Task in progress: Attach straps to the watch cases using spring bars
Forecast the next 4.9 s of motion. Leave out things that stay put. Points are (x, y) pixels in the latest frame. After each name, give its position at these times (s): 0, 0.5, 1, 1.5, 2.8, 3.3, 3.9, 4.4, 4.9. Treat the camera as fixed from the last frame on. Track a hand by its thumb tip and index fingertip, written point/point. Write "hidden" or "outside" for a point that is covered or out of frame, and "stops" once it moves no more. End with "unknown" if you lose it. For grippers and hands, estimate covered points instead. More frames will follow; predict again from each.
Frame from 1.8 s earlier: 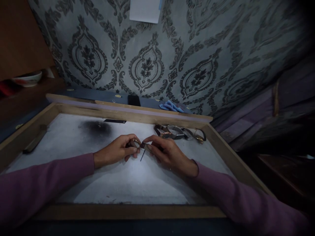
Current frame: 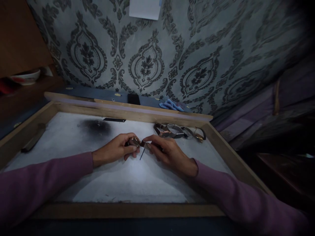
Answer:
brown leather watch strap: (144, 145) (144, 146) (143, 146) (144, 149) (144, 152) stops
right hand: (150, 145)/(143, 144) (148, 146)/(143, 145) (148, 147)/(142, 146) (147, 148)/(140, 147) (145, 150)/(142, 151) (146, 151)/(144, 157) (145, 150)/(143, 158) (145, 149)/(142, 152) (145, 149)/(141, 152)

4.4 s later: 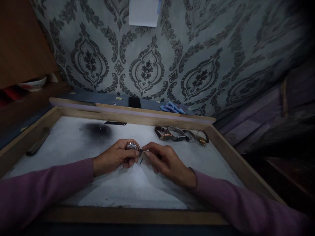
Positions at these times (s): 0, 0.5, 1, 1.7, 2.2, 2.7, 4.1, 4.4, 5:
right hand: (145, 153)/(141, 156) (145, 153)/(141, 155) (145, 152)/(140, 150) (145, 153)/(138, 152) (144, 153)/(144, 154) (145, 152)/(145, 154) (144, 155)/(143, 163) stops

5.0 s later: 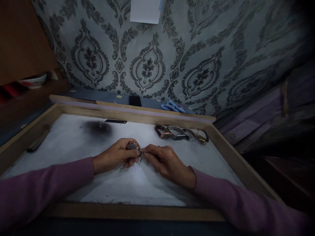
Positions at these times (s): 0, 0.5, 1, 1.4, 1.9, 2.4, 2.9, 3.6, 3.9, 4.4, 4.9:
small metal spring bar tool: (143, 151) (144, 150) (144, 149) (144, 148) (144, 148) (146, 146) stops
right hand: (145, 155)/(143, 160) (146, 153)/(142, 157) (146, 151)/(142, 155) (146, 151)/(142, 155) (145, 150)/(140, 152) (145, 148)/(139, 147) stops

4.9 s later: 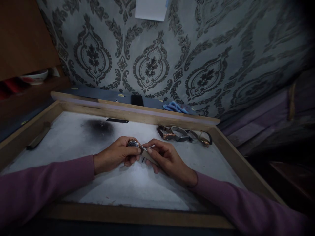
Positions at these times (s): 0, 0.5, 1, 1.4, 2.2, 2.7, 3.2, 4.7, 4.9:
right hand: (146, 150)/(142, 150) (146, 150)/(142, 151) (146, 151)/(146, 158) (146, 152)/(145, 158) (146, 149)/(144, 152) stops

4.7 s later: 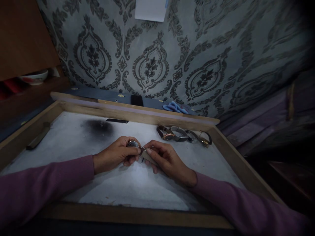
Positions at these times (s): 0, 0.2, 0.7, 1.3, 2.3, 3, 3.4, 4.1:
brown leather watch strap: (147, 156) (147, 156) (147, 157) (147, 157) (146, 157) (148, 159) (149, 159) (143, 151)
left hand: (144, 151)/(139, 151) (144, 151)/(139, 152) (144, 152)/(139, 153) (145, 152)/(139, 153) (145, 153)/(141, 153) (144, 153)/(140, 153) (145, 153)/(140, 153) (145, 142)/(140, 150)

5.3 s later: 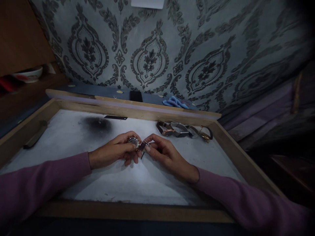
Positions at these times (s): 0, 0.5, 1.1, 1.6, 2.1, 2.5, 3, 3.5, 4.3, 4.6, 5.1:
round metal watch case: (133, 142) (134, 142) (134, 142) (135, 142) (134, 145) (134, 146) (132, 150) (132, 148) (132, 147) (132, 146) (131, 144)
brown leather watch strap: (143, 146) (143, 146) (143, 147) (142, 147) (142, 150) (141, 150) (139, 155) (140, 154) stops
small metal spring bar tool: (148, 144) (148, 144) (147, 146) (147, 145) (146, 147) (146, 148) (144, 153) (145, 152) (146, 151) (146, 150) (144, 146)
left hand: (140, 147)/(140, 145) (140, 149)/(140, 145) (140, 148)/(140, 145) (140, 148)/(140, 144) (141, 145)/(139, 147) (139, 146)/(139, 145) (141, 154)/(136, 157) (141, 152)/(134, 155) (143, 153)/(140, 153) (142, 153)/(136, 158) (139, 154)/(135, 156)
right hand: (144, 147)/(144, 149) (145, 148)/(144, 150) (144, 149)/(144, 151) (144, 149)/(143, 149) (143, 151)/(142, 153) (142, 152)/(142, 154) (140, 157)/(141, 158) (141, 154)/(146, 159) (142, 154)/(147, 153) (142, 153)/(147, 153) (144, 149)/(145, 150)

